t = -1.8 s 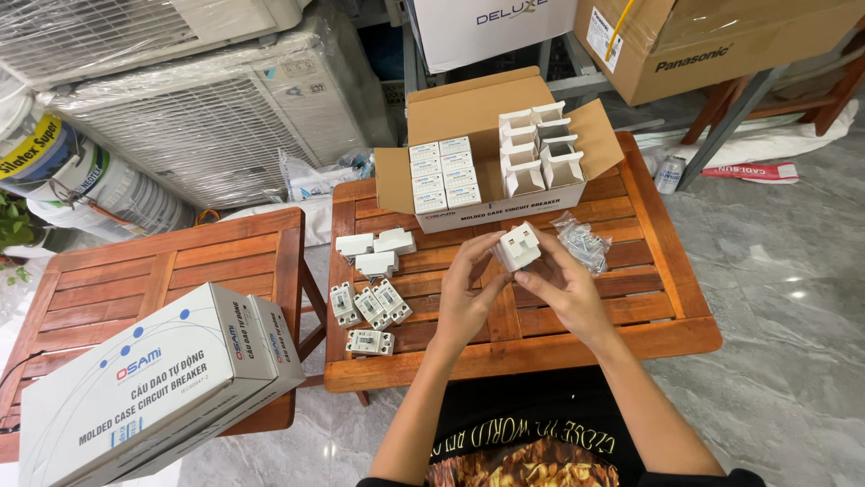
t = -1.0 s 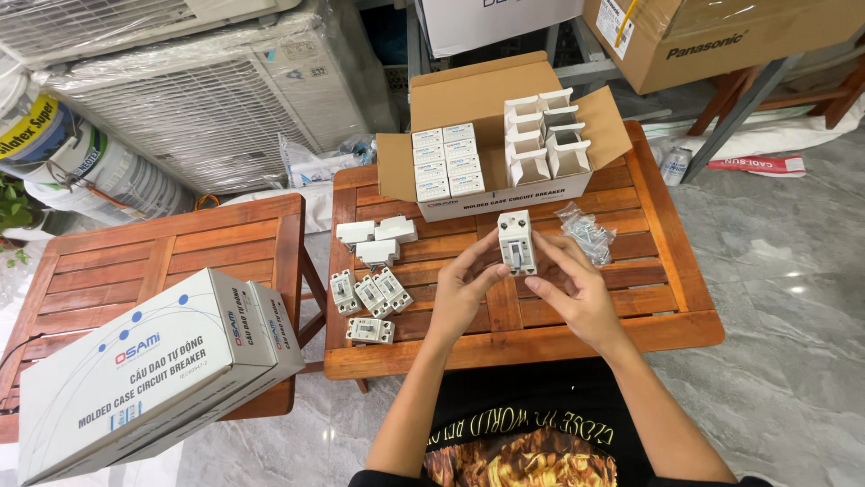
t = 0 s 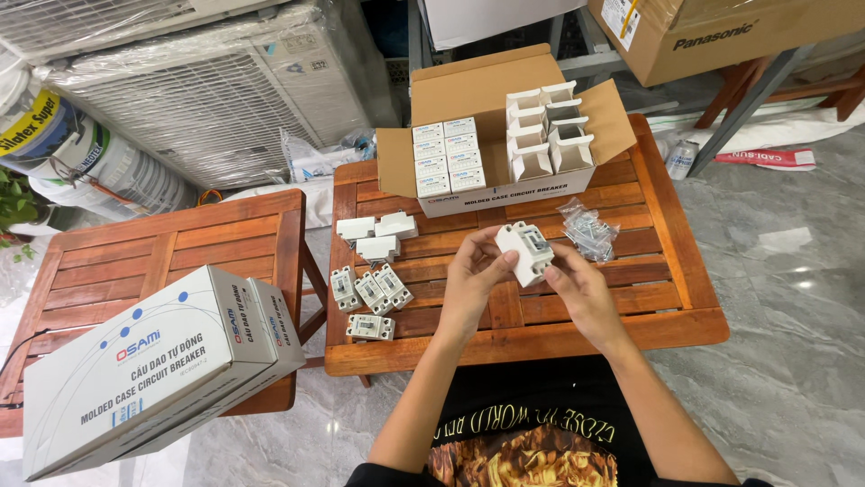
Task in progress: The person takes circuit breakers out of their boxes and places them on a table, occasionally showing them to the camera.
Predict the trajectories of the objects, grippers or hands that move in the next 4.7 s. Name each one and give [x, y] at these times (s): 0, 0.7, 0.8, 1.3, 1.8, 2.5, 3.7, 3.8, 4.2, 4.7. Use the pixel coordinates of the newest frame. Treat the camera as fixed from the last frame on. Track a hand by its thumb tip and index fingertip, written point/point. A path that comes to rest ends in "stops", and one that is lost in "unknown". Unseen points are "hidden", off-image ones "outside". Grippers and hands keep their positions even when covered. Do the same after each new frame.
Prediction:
white circuit breaker: [524, 253] [603, 267] [607, 267] [577, 278] [511, 266] [505, 272] [511, 290] stops
small white product box: [530, 162] [530, 162] [531, 164] [496, 246] [498, 284] [505, 285] [516, 291] stops
small clear bag of screws: hidden hidden hidden hidden hidden hidden hidden [581, 224] [571, 220] [574, 207]
left hand: [515, 251]/[503, 229] [551, 191]/[522, 177] [543, 183]/[517, 172] [511, 258]/[477, 224] [530, 298]/[498, 262] [531, 300]/[496, 265] [533, 310]/[496, 272] [530, 310]/[489, 272] stops
right hand: [544, 270]/[534, 245] [592, 273]/[605, 253] [596, 273]/[609, 255] [575, 292]/[587, 268] [499, 284]/[520, 257] [502, 285]/[507, 255] [582, 223]/[586, 213] [576, 220]/[586, 204] [577, 222]/[578, 211] [578, 213]/[580, 204]

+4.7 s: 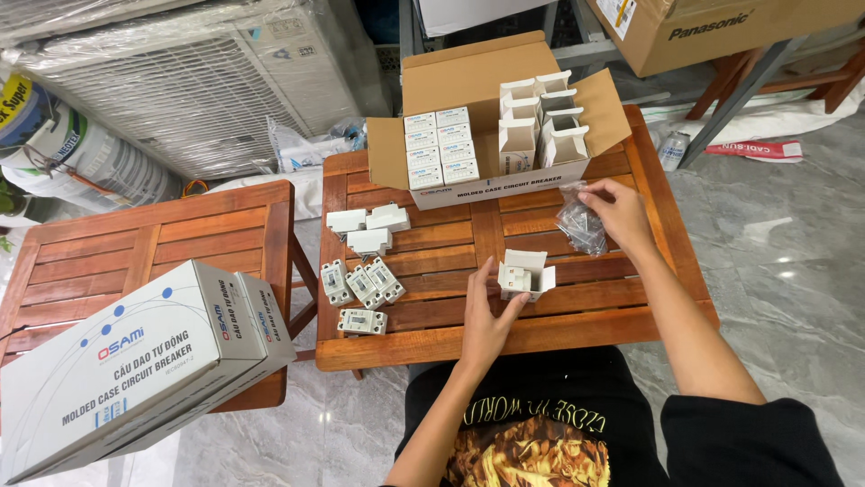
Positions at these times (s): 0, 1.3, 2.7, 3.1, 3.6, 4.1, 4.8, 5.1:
small clear bag of screws: [573, 191] [525, 291] hidden hidden hidden hidden hidden hidden
left hand: [526, 297]/[489, 259] [533, 300]/[493, 254] [522, 298]/[504, 255] [519, 292]/[511, 257] [517, 292]/[512, 287] [516, 286]/[519, 276] [515, 295]/[519, 287] [510, 293]/[511, 262]
right hand: [577, 197]/[580, 189] [544, 278]/[544, 270] [533, 279]/[536, 268] [544, 280]/[543, 256] [530, 290]/[538, 280] [530, 287]/[525, 276] [527, 297]/[521, 283] [531, 294]/[524, 262]

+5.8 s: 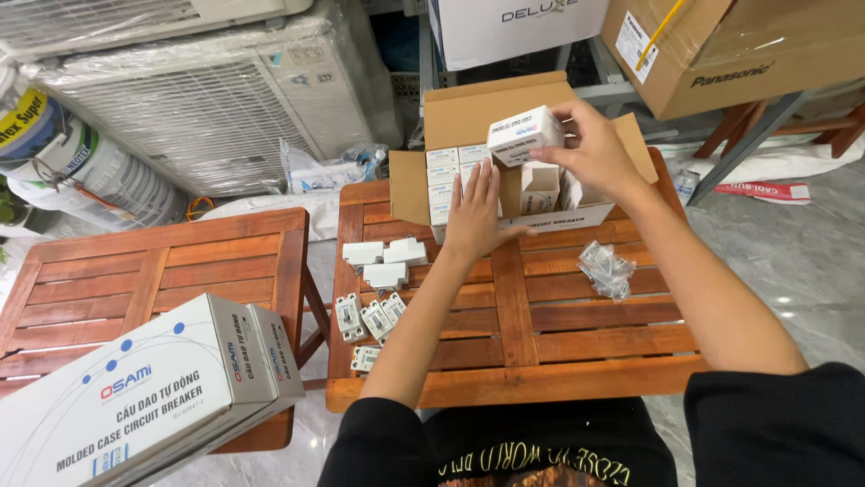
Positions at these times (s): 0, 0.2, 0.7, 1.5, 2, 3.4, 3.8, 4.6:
small white product box: [524, 135] [511, 137] [517, 148] [513, 157] [511, 161] [515, 174] stops
white circuit breaker: [396, 311] [396, 311] [396, 311] [396, 311] [396, 311] [396, 311] [408, 335] [485, 329]
right hand: [529, 159]/[546, 117] [516, 150]/[524, 112] [516, 159]/[515, 129] [513, 167]/[515, 139] [516, 162]/[524, 156] [592, 161]/[579, 156] [517, 317]/[506, 309] [516, 356]/[514, 324]

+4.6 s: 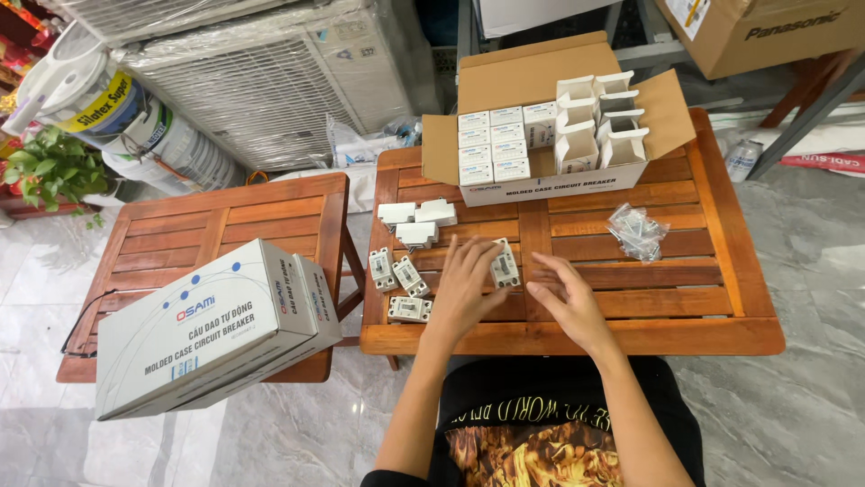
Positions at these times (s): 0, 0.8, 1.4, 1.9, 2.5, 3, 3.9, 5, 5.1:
white circuit breaker: [503, 264] [573, 274] [565, 273] [559, 270] [553, 274] [555, 274] [555, 278] stops
left hand: [507, 291]/[503, 245] [574, 307]/[556, 258] [565, 301]/[546, 261] [557, 299]/[539, 260] [554, 305]/[533, 258] [557, 308]/[535, 262] [554, 308]/[535, 263] [539, 300]/[530, 263] [538, 299]/[531, 264]
right hand: [530, 286]/[530, 257] [570, 306]/[585, 246] [581, 271]/[578, 241] [566, 292]/[565, 253] [558, 303]/[569, 248] [563, 303]/[573, 253] [574, 293]/[569, 255] [567, 296]/[565, 256] [566, 298]/[566, 257]

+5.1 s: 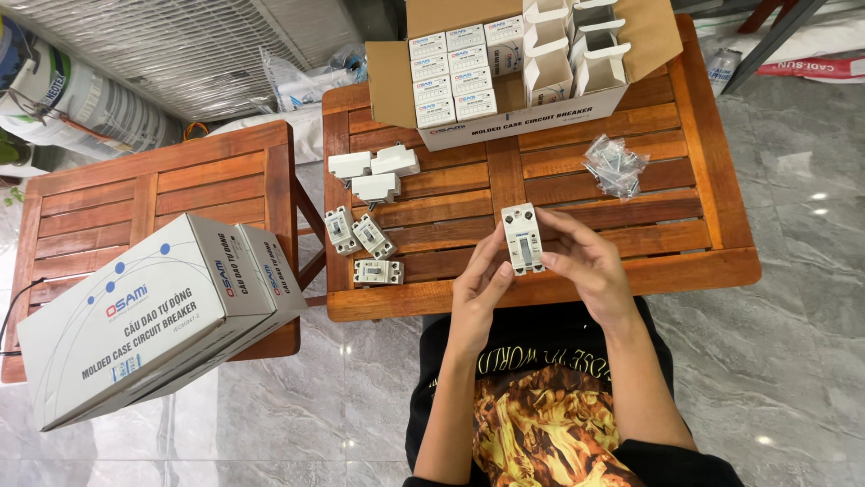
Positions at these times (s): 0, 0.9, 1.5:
left hand: [510, 264]/[501, 224] [529, 276]/[507, 226] [536, 277]/[513, 227]
right hand: [540, 259]/[538, 213] [528, 274]/[538, 213] [536, 263]/[546, 211]

